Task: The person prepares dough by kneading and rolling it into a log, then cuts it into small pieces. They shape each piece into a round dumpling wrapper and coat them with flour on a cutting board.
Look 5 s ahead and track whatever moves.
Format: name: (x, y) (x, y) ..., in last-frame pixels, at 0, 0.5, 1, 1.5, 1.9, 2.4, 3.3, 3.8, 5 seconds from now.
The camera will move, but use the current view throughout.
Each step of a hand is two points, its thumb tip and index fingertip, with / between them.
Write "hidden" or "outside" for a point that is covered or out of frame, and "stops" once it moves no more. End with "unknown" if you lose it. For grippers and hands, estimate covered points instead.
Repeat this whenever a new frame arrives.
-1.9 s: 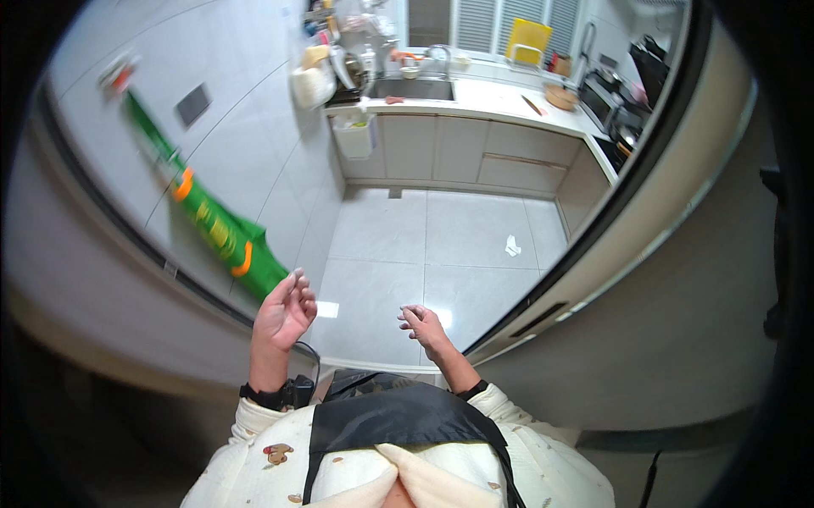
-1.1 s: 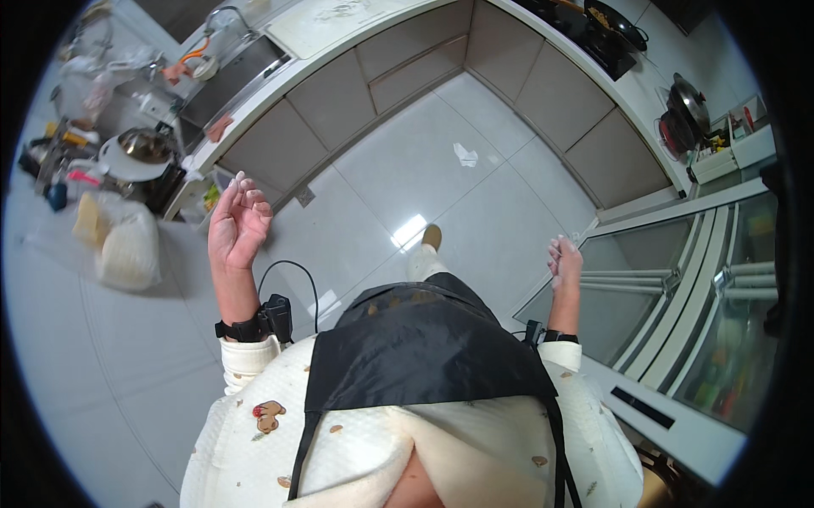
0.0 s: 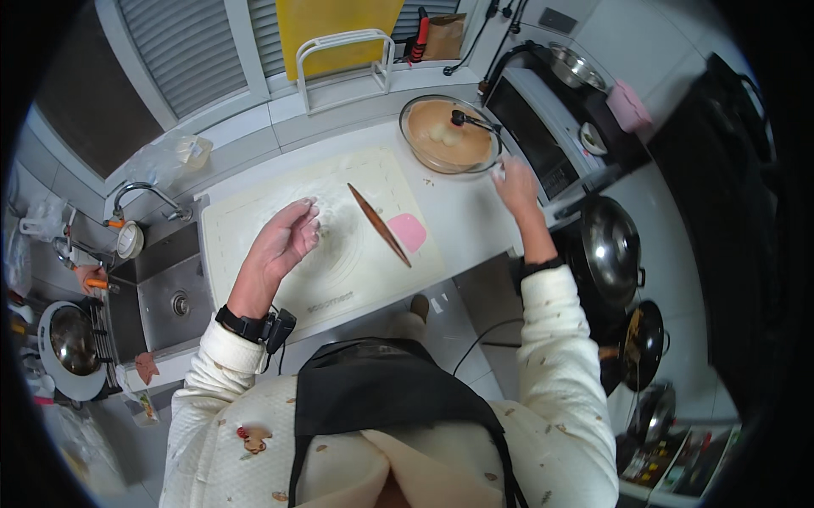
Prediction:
glass pot lid with black handle: (452, 132) (442, 142) (466, 116) (471, 117) (467, 121) (443, 145) (449, 135) stops
pale dough lump: (444, 132) (444, 132) (452, 134) (447, 131) (441, 114) (351, 193) (308, 232) (286, 245) (233, 242)
left hand: (304, 203)/(312, 201) (389, 164)/(388, 166) (453, 145)/(448, 138) (450, 144)/(443, 136) (436, 116)/(435, 117) (338, 197)/(337, 197) (320, 211)/(318, 216) (327, 259)/(276, 220) (277, 253)/(272, 240)
right hand: (489, 173)/(500, 163) (461, 139)/(462, 130) (503, 120)/(501, 112) (508, 125)/(506, 117) (504, 127)/(501, 118) (464, 142)/(462, 135) (386, 178)/(383, 161) (282, 247)/(282, 227) (213, 258)/(209, 196)

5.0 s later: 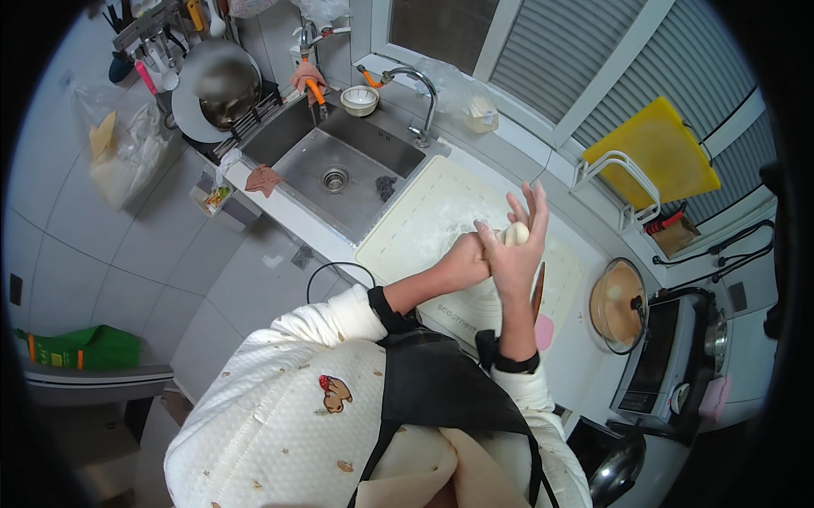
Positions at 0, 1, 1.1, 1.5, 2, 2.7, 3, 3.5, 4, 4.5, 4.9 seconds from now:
pale dough lump: (513, 235) (507, 241) (512, 242) (503, 238) (512, 206) (512, 232) (481, 227) (489, 230) (518, 201) (492, 210) (495, 211)
left hand: (500, 265)/(503, 252) (491, 274)/(485, 266) (492, 278)/(488, 265) (505, 265)/(508, 255) (488, 224)/(485, 221) (518, 251)/(517, 241) (499, 259)/(504, 247) (501, 260)/(503, 251) (504, 220)/(513, 191) (479, 172)/(472, 153) (490, 178)/(499, 187)
right hand: (481, 221)/(522, 186) (492, 217)/(493, 224) (501, 216)/(497, 231) (516, 193)/(503, 221) (539, 182)/(523, 208) (531, 200)/(511, 212) (484, 208)/(477, 200) (490, 193)/(492, 223) (563, 182)/(552, 149) (515, 207)/(495, 174) (509, 207)/(495, 182)

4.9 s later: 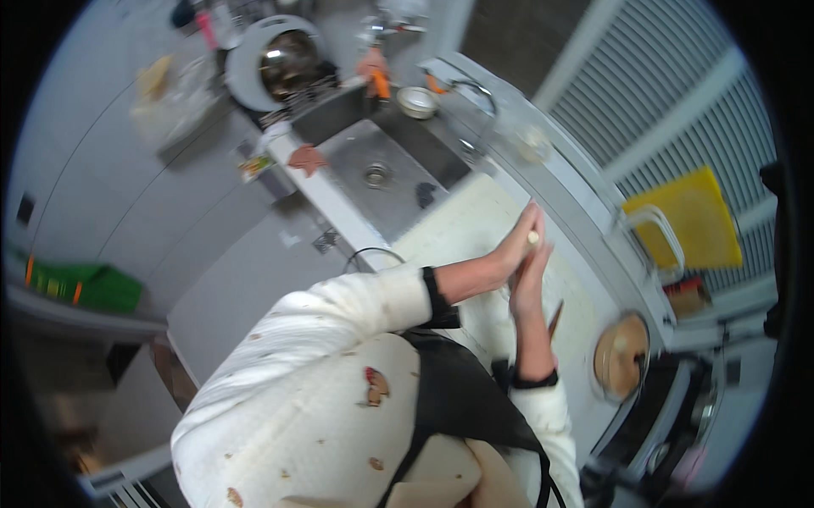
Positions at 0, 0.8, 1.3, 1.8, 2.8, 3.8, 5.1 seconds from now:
pale dough lump: (532, 240) (527, 252) (541, 264) (550, 270) (533, 273) (555, 296) (556, 287)
left hand: (534, 207)/(537, 217) (526, 210)/(533, 224) (532, 233)/(528, 235) (548, 248)/(556, 242) (549, 236)/(548, 231) (571, 265)/(570, 262) (554, 268)/(558, 269)
right hand: (548, 240)/(537, 211) (542, 265)/(553, 241) (574, 238)/(558, 238) (580, 259)/(575, 248) (569, 288)/(552, 249) (580, 262)/(586, 248) (592, 286)/(575, 251)

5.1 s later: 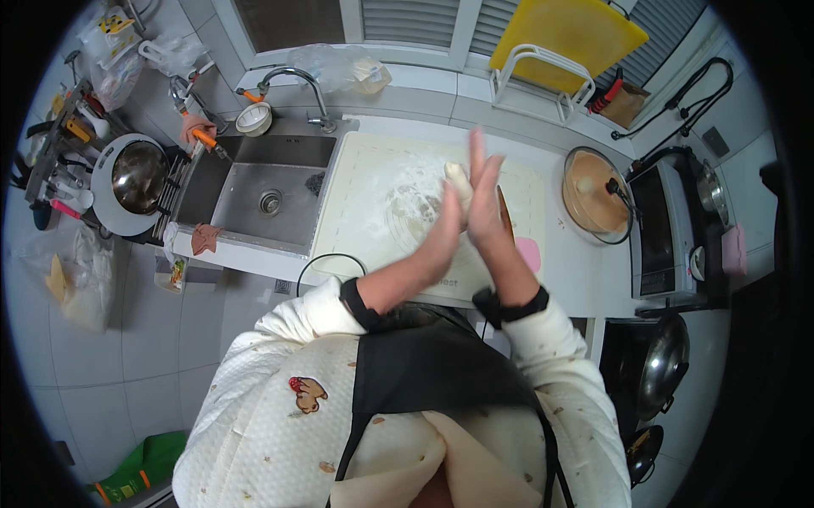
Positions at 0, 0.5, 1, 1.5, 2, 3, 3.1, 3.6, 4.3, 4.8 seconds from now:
pale dough lump: (462, 190) (446, 204) (437, 200) (451, 253) (434, 233) (436, 263) (438, 241) (441, 238) (434, 273) (439, 209)
left hand: (441, 177)/(458, 171) (426, 156)/(437, 144) (430, 161)/(453, 157) (437, 227)/(451, 235) (434, 238)/(432, 212) (432, 265)/(430, 240) (436, 251)/(428, 224) (433, 225)/(427, 197) (418, 293)/(410, 259) (451, 202)/(451, 181)
right hand: (492, 166)/(460, 144) (490, 198)/(450, 167) (450, 195)/(452, 161) (452, 272)/(447, 264) (430, 239)/(443, 215) (439, 265)/(451, 238) (443, 251)/(459, 226) (453, 227)/(470, 206) (445, 294)/(460, 266) (445, 200)/(457, 182)

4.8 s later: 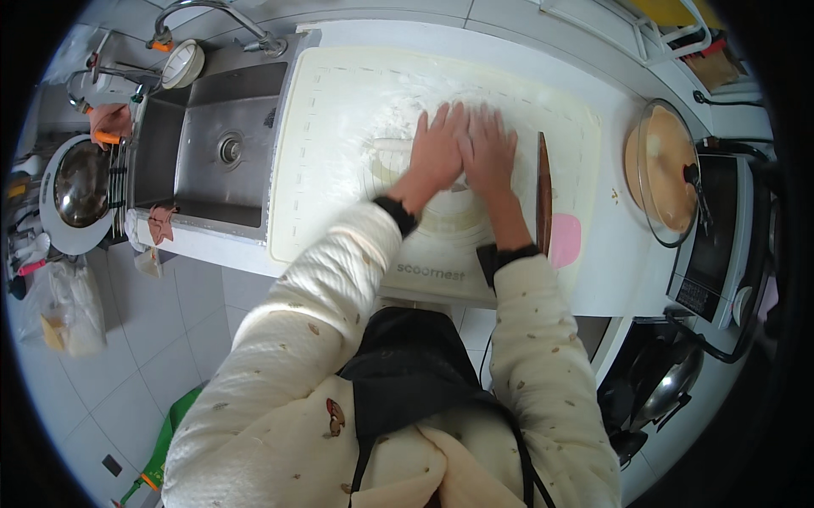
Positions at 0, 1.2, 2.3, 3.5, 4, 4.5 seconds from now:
pale dough lump: (445, 150) (437, 188) (421, 188) (442, 209) (450, 228) (445, 230)
left hand: (464, 142)/(466, 110) (433, 165)/(416, 128) (417, 177)/(412, 143) (456, 226)/(447, 186) (440, 242)/(435, 202) (433, 245)/(425, 206)
right hand: (454, 137)/(474, 110) (455, 165)/(476, 135) (417, 180)/(440, 141) (450, 227)/(468, 192) (452, 250)/(474, 216) (462, 239)/(481, 206)

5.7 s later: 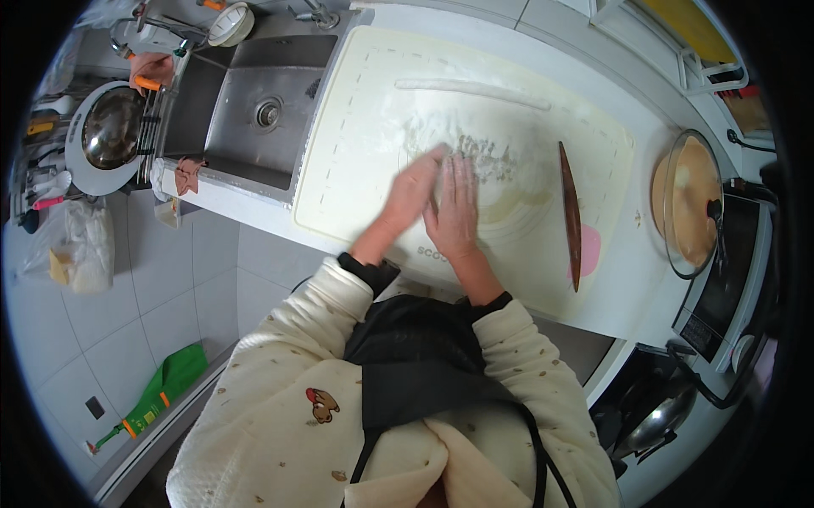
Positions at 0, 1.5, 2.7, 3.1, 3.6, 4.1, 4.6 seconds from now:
pale dough lump: (474, 89) (480, 150) (465, 207) (456, 223) (453, 217) stops
left hand: (431, 165)/(441, 151) (460, 169)/(461, 133) (453, 223)/(449, 187) (436, 230)/(431, 193) (415, 226)/(401, 186) (408, 206)/(389, 167) (406, 198)/(394, 160)
right hand: (422, 205)/(446, 167) (504, 185)/(523, 157) (465, 213)/(489, 180) (473, 240)/(496, 206) (488, 234)/(520, 206) (499, 219)/(532, 189) (505, 209)/(533, 179)

